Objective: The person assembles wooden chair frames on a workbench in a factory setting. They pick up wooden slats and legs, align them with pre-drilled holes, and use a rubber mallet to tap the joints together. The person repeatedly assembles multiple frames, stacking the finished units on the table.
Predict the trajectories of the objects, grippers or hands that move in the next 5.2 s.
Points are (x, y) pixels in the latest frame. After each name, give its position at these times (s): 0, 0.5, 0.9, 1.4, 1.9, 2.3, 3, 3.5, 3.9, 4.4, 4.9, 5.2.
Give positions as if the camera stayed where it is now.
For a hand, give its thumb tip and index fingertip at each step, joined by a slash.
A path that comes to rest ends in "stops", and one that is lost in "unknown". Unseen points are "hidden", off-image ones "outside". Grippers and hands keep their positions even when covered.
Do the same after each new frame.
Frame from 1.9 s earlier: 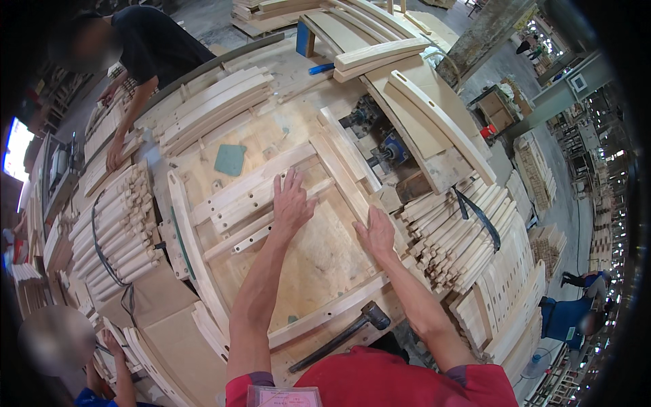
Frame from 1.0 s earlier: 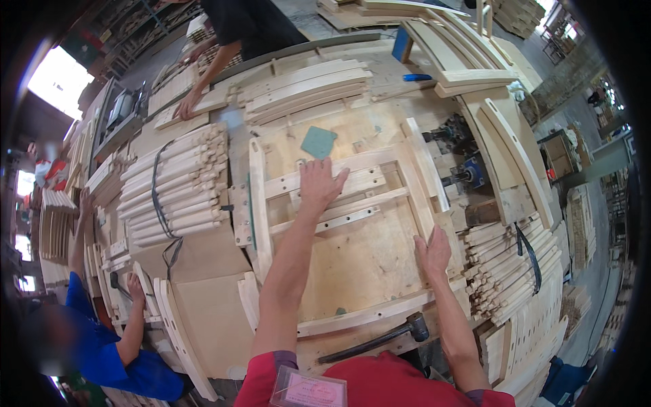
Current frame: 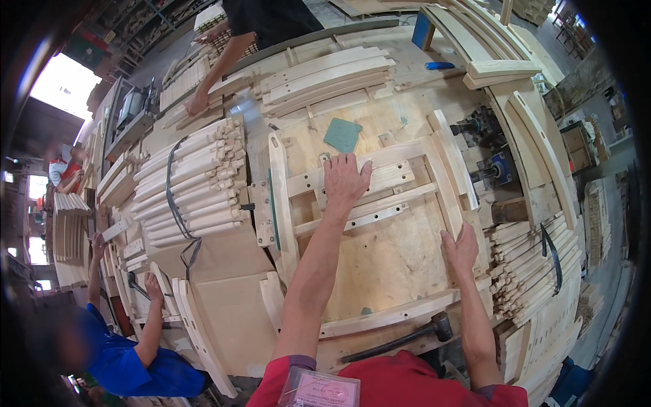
green square pad: (343, 134) (343, 134) (343, 134) (351, 133) (261, 163) (263, 169) (265, 178) stops
left hand: (370, 163)/(353, 161) (359, 164)/(347, 162) (356, 161)/(347, 163) (355, 131)/(332, 124) (269, 160)/(264, 158) (267, 171)/(263, 172) (268, 177)/(266, 179) (269, 177)/(266, 177) (269, 178)/(265, 178) (269, 179)/(264, 181) stops
right hand: (445, 233)/(461, 220) (445, 234)/(461, 222) (445, 234)/(461, 221) (445, 234)/(464, 217) (361, 176)/(367, 156) (323, 172)/(336, 162) (317, 174)/(332, 163) stops

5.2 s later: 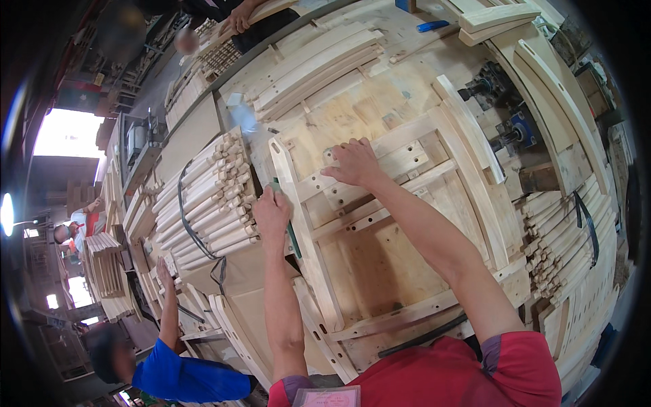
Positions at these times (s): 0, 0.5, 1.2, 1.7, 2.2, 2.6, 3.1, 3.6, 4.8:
assembled wooden chair frame: (376, 205) (393, 189) (383, 199) (412, 195) (495, 226) (466, 249) (546, 154) hidden hidden
green square pad: (274, 189) (274, 189) (348, 142) stops
left hand: (278, 191)/(274, 193) (278, 193)/(272, 183) (306, 271)/(292, 269) (342, 296)/(323, 294) (379, 260)/(358, 255) (367, 246)/(349, 232) (304, 252)/(247, 244) (353, 313)/(327, 300) (351, 358)/(334, 353)
right hand: (324, 172)/(336, 158) (322, 169)/(338, 157) (459, 206)/(480, 177) (510, 221)/(519, 193) (558, 226)/(572, 207) (563, 226)/(569, 210) (599, 249)/(591, 224) outside (579, 118)/(586, 105)

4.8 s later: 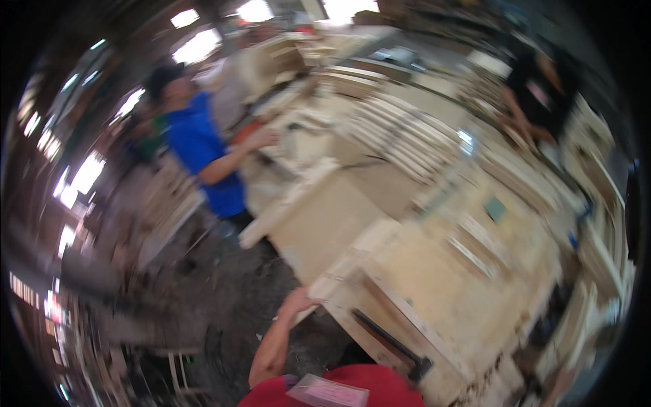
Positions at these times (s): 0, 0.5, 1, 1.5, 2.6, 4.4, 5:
curved wooden leg with slots: (351, 259) (342, 279) (326, 285) (264, 325) (284, 370) (384, 320) (397, 304)
curved wooden leg with slots: hidden (532, 300) (513, 307) (508, 319) (500, 331) stops
left hand: (334, 298)/(327, 283) (340, 303)/(336, 284) (334, 300)/(329, 291) (331, 318)/(329, 311) (313, 343)/(312, 325) (355, 356)/(352, 351) (361, 340)/(353, 325)
right hand: (569, 364)/(579, 366) (506, 332)/(523, 328) (486, 310)/(498, 309) (493, 315)/(500, 315) (335, 356)/(335, 329) unknown

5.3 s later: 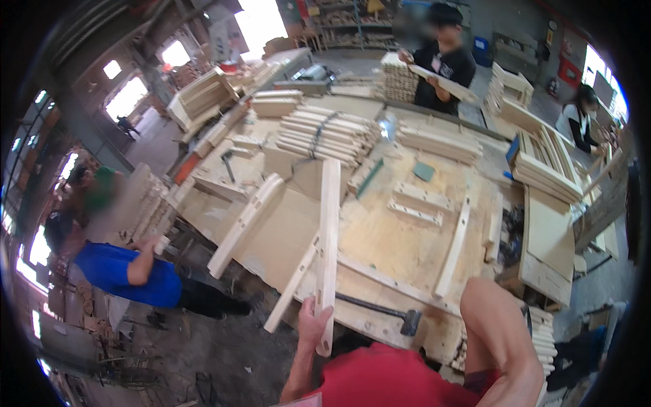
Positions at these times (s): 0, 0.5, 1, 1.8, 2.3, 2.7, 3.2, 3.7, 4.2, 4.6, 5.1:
curved wooden leg with slots: (328, 254) (358, 233) (351, 282) (426, 223) (403, 205) (378, 200) (365, 217) (378, 233) (373, 195) (369, 191) (366, 189)
curved wooden leg with slots: (455, 247) (455, 247) (455, 247) (455, 247) (455, 247) (455, 247) (455, 229) (457, 240) (461, 221) (472, 223) (472, 232)
left hand: (332, 307)/(321, 297) (336, 313)/(325, 300) (305, 321)/(301, 303) (293, 297)/(294, 300) (334, 283)/(325, 260) (353, 270)/(348, 250) (341, 276)/(339, 260) (367, 288)/(364, 279) (368, 228)/(363, 222) (359, 224)/(350, 208) (350, 225)/(346, 208)
right hand: outside outside (394, 268)/(384, 247) (427, 291)/(433, 282) (377, 235)/(383, 236) (366, 252)/(381, 233) (436, 253)/(451, 246) (446, 266)/(458, 266) (443, 255)/(462, 247) (457, 255)/(476, 247) (459, 269)/(477, 262)

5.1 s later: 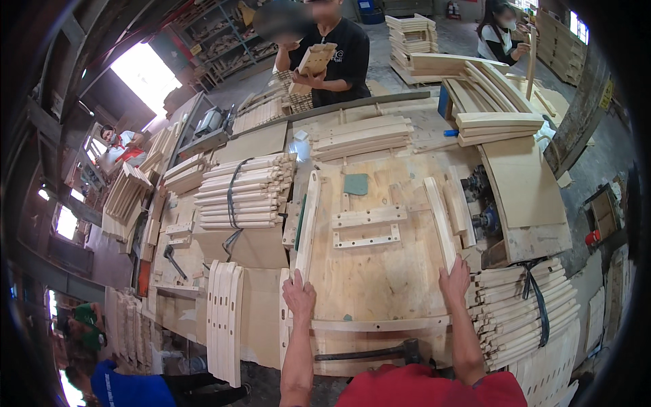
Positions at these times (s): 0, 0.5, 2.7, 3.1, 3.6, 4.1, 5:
curved wooden leg with slots: (306, 236) (306, 225) (285, 259) (300, 244) (305, 234) stops
thin wooden rung: hidden hidden (481, 306) (406, 309) (387, 229) (375, 233) (377, 229)
left hand: (309, 282)/(295, 267) (309, 265)/(300, 251) (323, 308)/(322, 299) (303, 296)/(290, 283) (309, 283)/(299, 266) (306, 289)/(297, 272) (308, 288)/(298, 271)
right hand: (443, 270)/(460, 253) (448, 270)/(463, 258) (474, 319)/(473, 316) (377, 334)/(379, 320) (363, 239)/(363, 230) (332, 242)/(333, 239) (330, 239)/(333, 237)

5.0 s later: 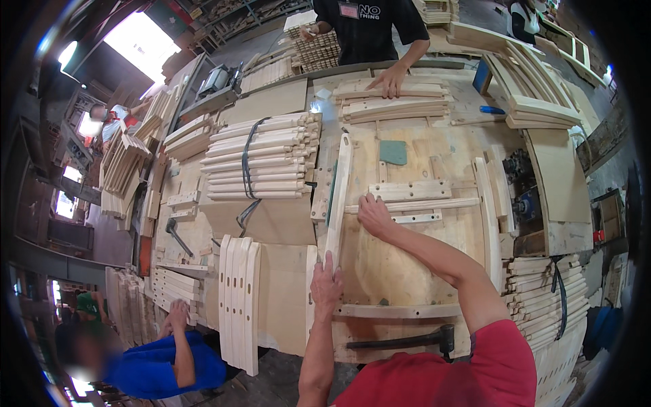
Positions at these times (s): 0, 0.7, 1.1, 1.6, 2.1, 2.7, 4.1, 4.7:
curved wooden leg with slots: (337, 209) (358, 218) (351, 211) (353, 209) (357, 214) (350, 214) stops
thin wooden rung: (414, 206) (426, 217) (427, 214) (421, 217) stops
wide flat wooden slat: (392, 88) (392, 88) (392, 88) (392, 88) (409, 95) (440, 151) (419, 177) (422, 182)
left hand: (339, 270)/(328, 251) (359, 272)/(348, 252) (356, 270)/(346, 250) (352, 273)/(342, 254) (354, 281)/(343, 262) (351, 270)/(343, 251) (348, 279)/(337, 262) (367, 265)/(353, 246)
right hand: (363, 214)/(365, 212) (384, 223)/(384, 214) (379, 222)/(379, 213) (406, 153)/(404, 139) (401, 102)/(397, 97) (439, 160)/(424, 135) (397, 192)/(385, 179) (473, 224)/(487, 206)

